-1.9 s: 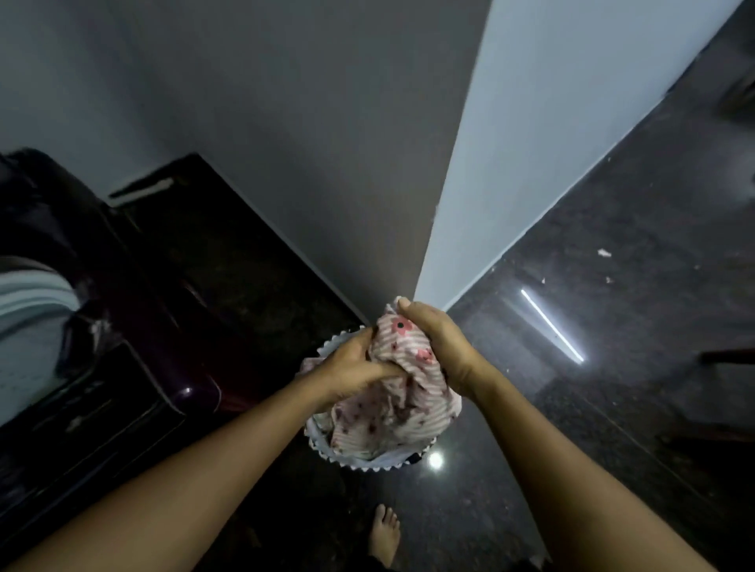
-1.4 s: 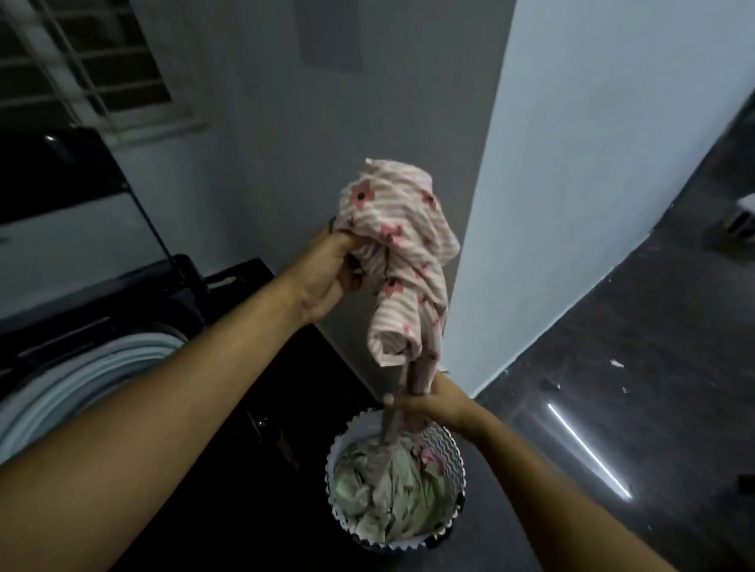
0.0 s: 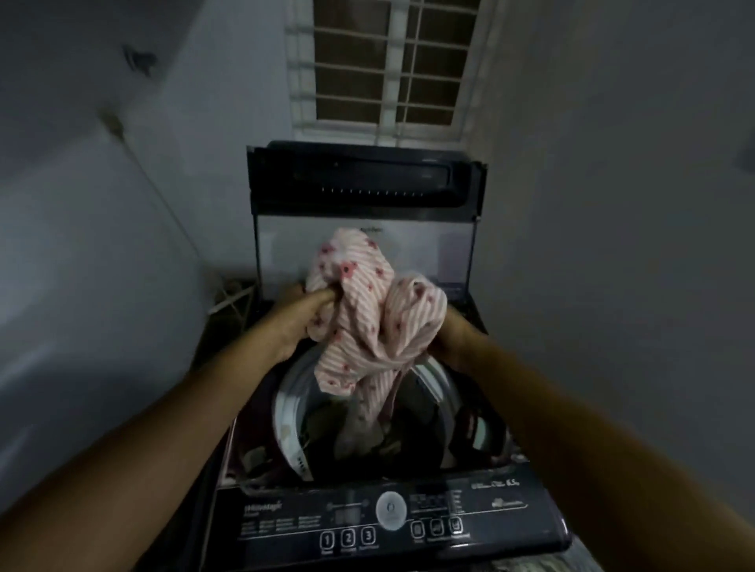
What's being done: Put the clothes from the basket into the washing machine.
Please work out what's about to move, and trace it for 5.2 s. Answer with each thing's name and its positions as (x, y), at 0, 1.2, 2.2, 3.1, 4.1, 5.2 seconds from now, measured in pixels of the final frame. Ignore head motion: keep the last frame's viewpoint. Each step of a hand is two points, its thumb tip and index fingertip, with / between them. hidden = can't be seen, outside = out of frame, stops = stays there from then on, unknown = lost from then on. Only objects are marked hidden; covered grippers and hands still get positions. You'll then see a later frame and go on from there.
pink striped floral garment: (368, 324) (351, 427) hidden hidden hidden hidden
left hand: (341, 294)/(344, 297) (336, 376)/(347, 359) (656, 469)/(663, 452) outside outside outside
right hand: (406, 301)/(396, 315) (380, 410)/(373, 407) (727, 524)/(711, 512) outside outside outside

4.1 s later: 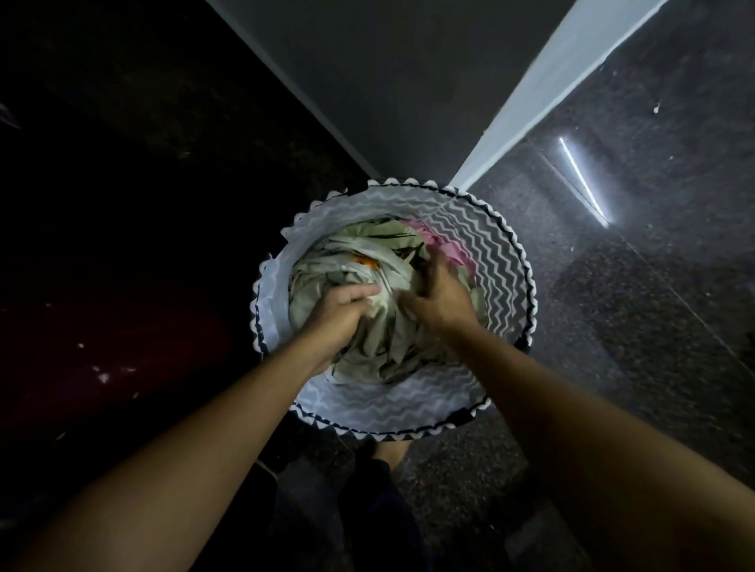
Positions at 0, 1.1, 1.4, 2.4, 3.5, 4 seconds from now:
pale green patterned sheet: (377, 304) (431, 522) hidden hidden hidden hidden
left hand: (369, 299)/(380, 286) (302, 424)/(290, 329) unknown

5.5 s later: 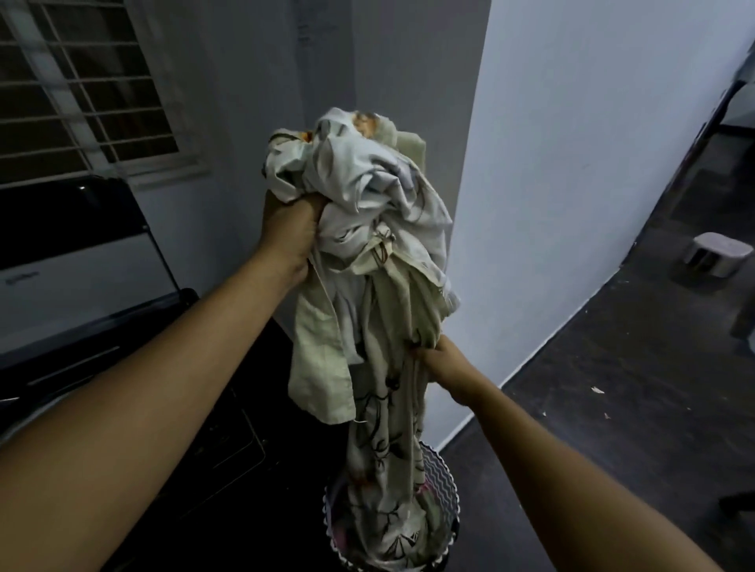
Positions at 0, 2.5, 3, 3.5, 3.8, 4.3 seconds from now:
pale green patterned sheet: (372, 283) hidden hidden (130, 270) (23, 252) (47, 414)

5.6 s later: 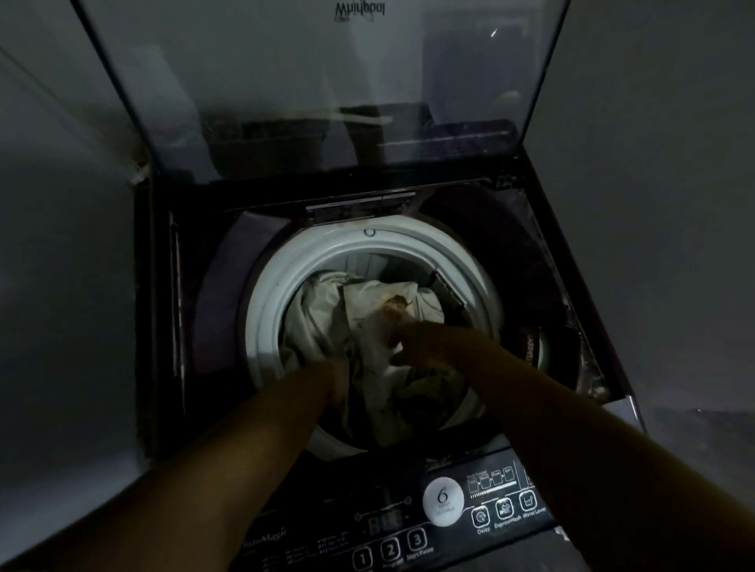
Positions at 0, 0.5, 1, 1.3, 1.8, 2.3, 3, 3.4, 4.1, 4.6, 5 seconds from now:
pale green patterned sheet: (368, 342) (376, 351) (384, 361) (409, 357) stops
plain pink shirt: (568, 462) (568, 462) (568, 462) (568, 462) (568, 462) (568, 462) (554, 450) (546, 450) (621, 476) outside outside

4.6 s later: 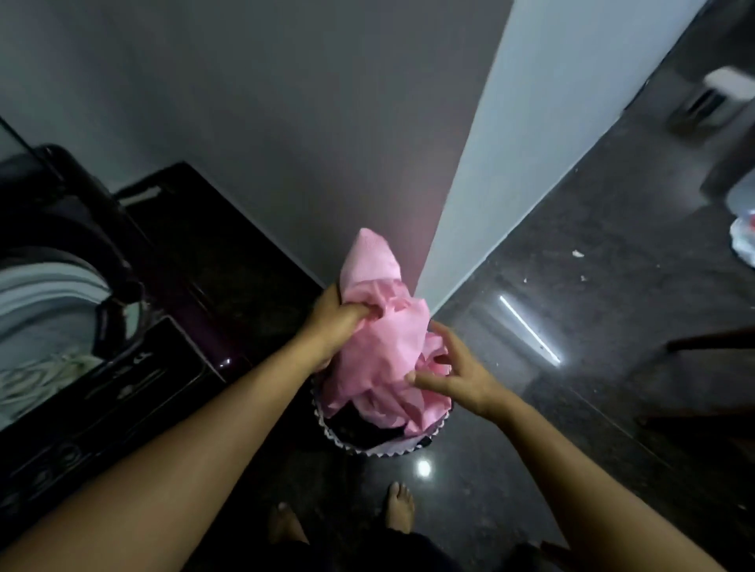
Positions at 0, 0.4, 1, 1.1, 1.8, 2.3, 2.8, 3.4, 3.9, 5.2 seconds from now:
plain pink shirt: (383, 342) (427, 228) (430, 209) (439, 202) outside outside outside outside outside (87, 360)
left hand: (383, 313)/(373, 294) (458, 91)/(442, 76) (254, 151)/(221, 57) (336, 171)/outside unknown
right hand: (410, 377)/(427, 325) (429, 310)/(423, 298) outside outside (397, 162)/(432, 79) (408, 132)/(408, 116) outside outside outside unknown

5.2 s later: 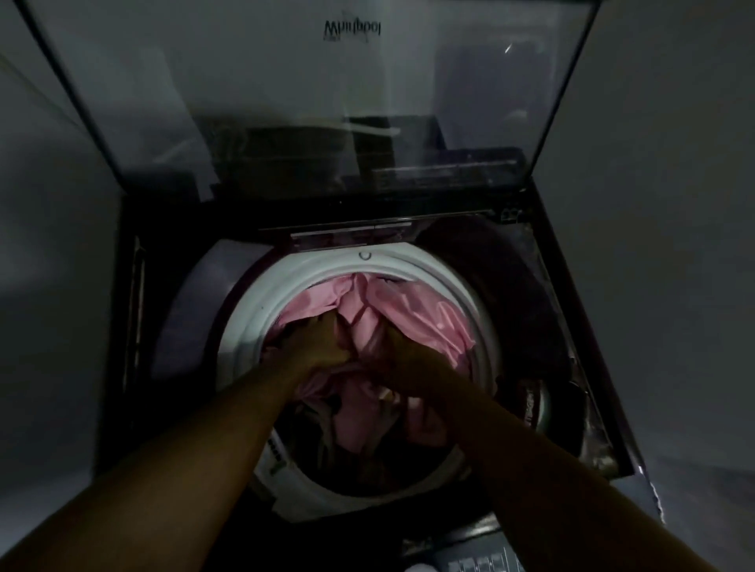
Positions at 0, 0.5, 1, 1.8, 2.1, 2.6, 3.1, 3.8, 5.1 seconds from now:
plain pink shirt: (372, 336) (357, 346) (377, 357) (341, 351) (341, 351) hidden hidden hidden hidden
olive khaki trousers: (605, 539) (605, 539) (605, 539) (605, 539) (605, 539) (605, 539) (535, 484) (571, 510) hidden
left hand: (358, 357)/(339, 321) (362, 344)/(344, 340) (376, 334)/(380, 317) outside outside (604, 499)/(600, 488) (524, 476)/(513, 458) (550, 489)/(540, 457) unknown

